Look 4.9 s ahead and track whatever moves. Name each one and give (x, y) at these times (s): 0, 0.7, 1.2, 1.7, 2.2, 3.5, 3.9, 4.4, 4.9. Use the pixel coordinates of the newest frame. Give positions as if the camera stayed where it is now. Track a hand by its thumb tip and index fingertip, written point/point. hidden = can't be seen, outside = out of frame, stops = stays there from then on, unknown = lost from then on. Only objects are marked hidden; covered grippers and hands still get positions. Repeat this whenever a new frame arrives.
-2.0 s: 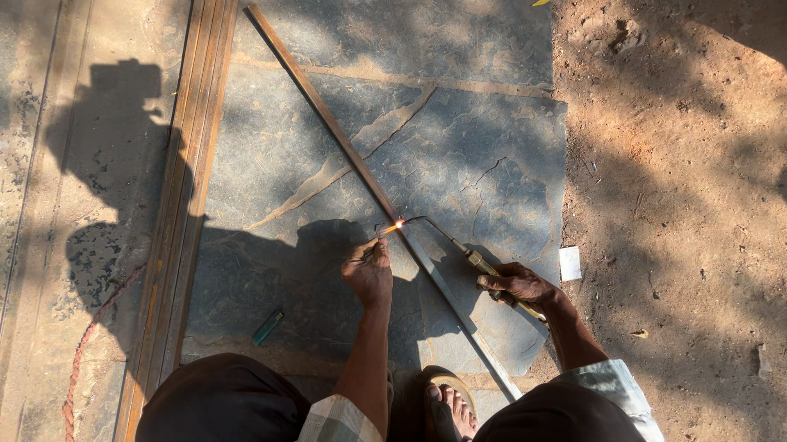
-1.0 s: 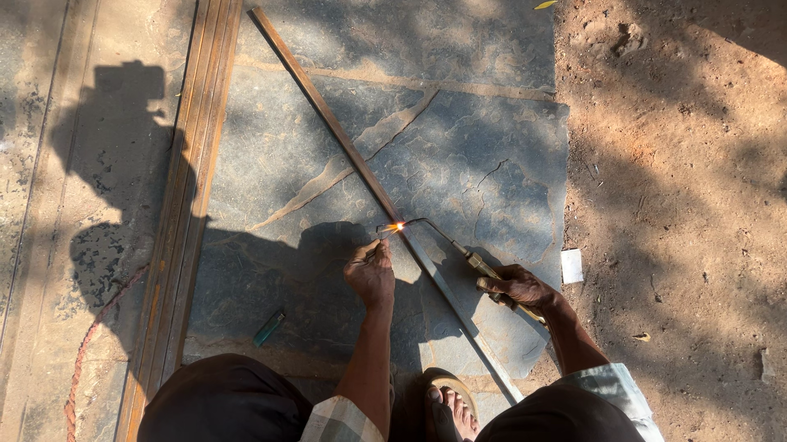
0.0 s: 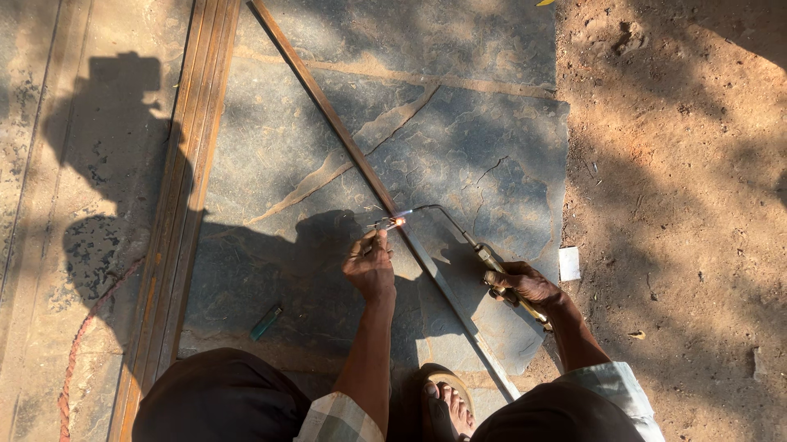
brass gas welding torch: (486, 254) (477, 260) (478, 260) (478, 260) (477, 259) (476, 260) (476, 260) (541, 249) (589, 288)
long square metal tube: (400, 223) (400, 223) (400, 223) (400, 223) (400, 223) (400, 223) (400, 223) (402, 221) (417, 213)
left hand: (381, 227)/(379, 228) (379, 231)/(376, 229) (379, 232)/(377, 229) (380, 233)/(379, 229) (382, 233)/(381, 228) (381, 231)/(380, 226) (382, 237)/(381, 234) (442, 278)/(437, 284) (465, 267)/(446, 282)
right hand: (486, 275)/(491, 287) (478, 281)/(487, 291) (480, 280)/(487, 289) (477, 279)/(486, 291) (474, 278)/(485, 290) (475, 278)/(482, 287) (476, 279)/(482, 287) (530, 278)/(531, 290) (567, 316)/(568, 327)

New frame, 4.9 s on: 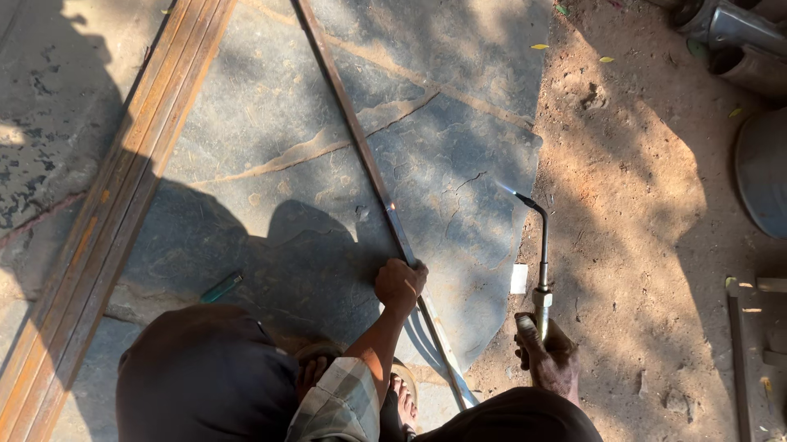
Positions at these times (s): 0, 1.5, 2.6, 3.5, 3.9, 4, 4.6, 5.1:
brass gas welding torch: (542, 298) (456, 282) stops
long square metal tube: (391, 209) (386, 231) stops
left hand: (428, 268)/(407, 279) (359, 227)/(358, 224) (364, 242)/(367, 234) (364, 239)/(368, 231) (365, 238)/(367, 230) (366, 239)/(367, 231) (366, 239)/(368, 232) (365, 241)/(365, 237)
right hand: (521, 320)/(518, 331) (449, 298)/(451, 309) (440, 297)/(442, 307) stops

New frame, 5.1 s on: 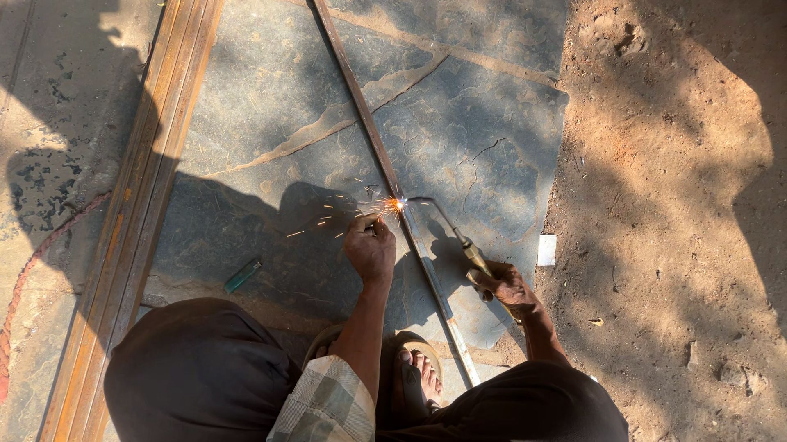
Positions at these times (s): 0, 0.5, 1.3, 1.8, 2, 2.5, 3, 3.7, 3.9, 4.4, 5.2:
brass gas welding torch: (473, 254) (546, 248) (488, 257) (481, 262) (483, 261) (481, 261) (475, 263) stops
short bent filler wire: hidden hidden hidden hidden (385, 228) (387, 211) stops
left hand: (379, 219)/(379, 216) (439, 263)/(427, 279) (389, 219)/(386, 209) (374, 213)/(372, 203) (382, 214)/(382, 207) (381, 213)/(382, 206) (379, 217)/(381, 215) stops
right hand: (461, 265)/(463, 277) (530, 269)/(523, 269) (480, 267)/(473, 273) (477, 274)/(470, 281) (479, 274)/(472, 283) (479, 277)/(468, 279) (470, 274)/(463, 288) stops

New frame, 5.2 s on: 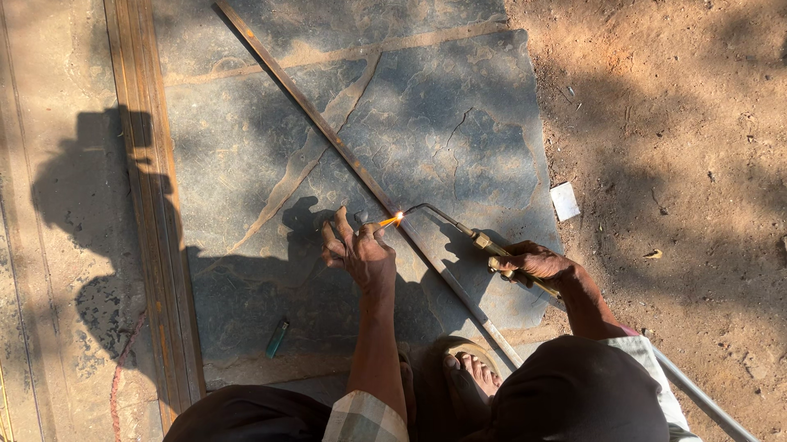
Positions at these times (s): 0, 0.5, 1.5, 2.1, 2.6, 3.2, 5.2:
left hand: (378, 234)/(379, 234) (378, 234)/(378, 235) (380, 232)/(378, 234) (379, 232)/(381, 232) (381, 230)/(382, 228) (380, 232)/(380, 230) outside

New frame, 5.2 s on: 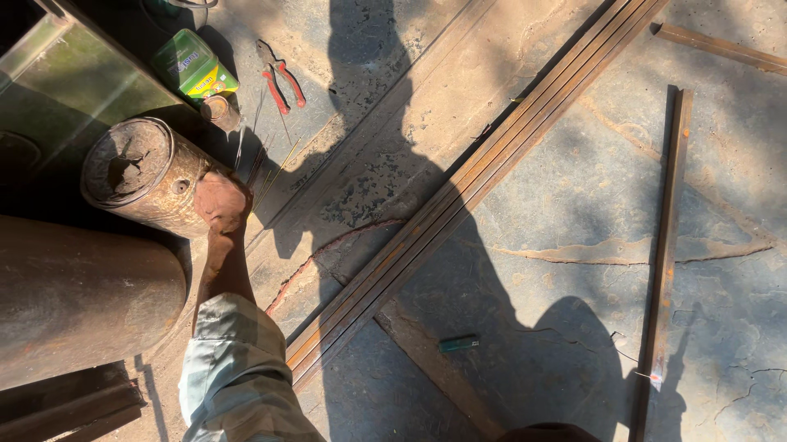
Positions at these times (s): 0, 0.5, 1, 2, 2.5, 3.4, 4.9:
long thin filler rod: (255, 172) (292, 175) (356, 223) (507, 335) stops
left hand: (232, 168)/(218, 171) (281, 204)/(282, 196) (377, 246)/(371, 238) (565, 360)/(555, 348) (566, 360)/(553, 347) (566, 359)/(554, 348) (573, 362)/(564, 352)

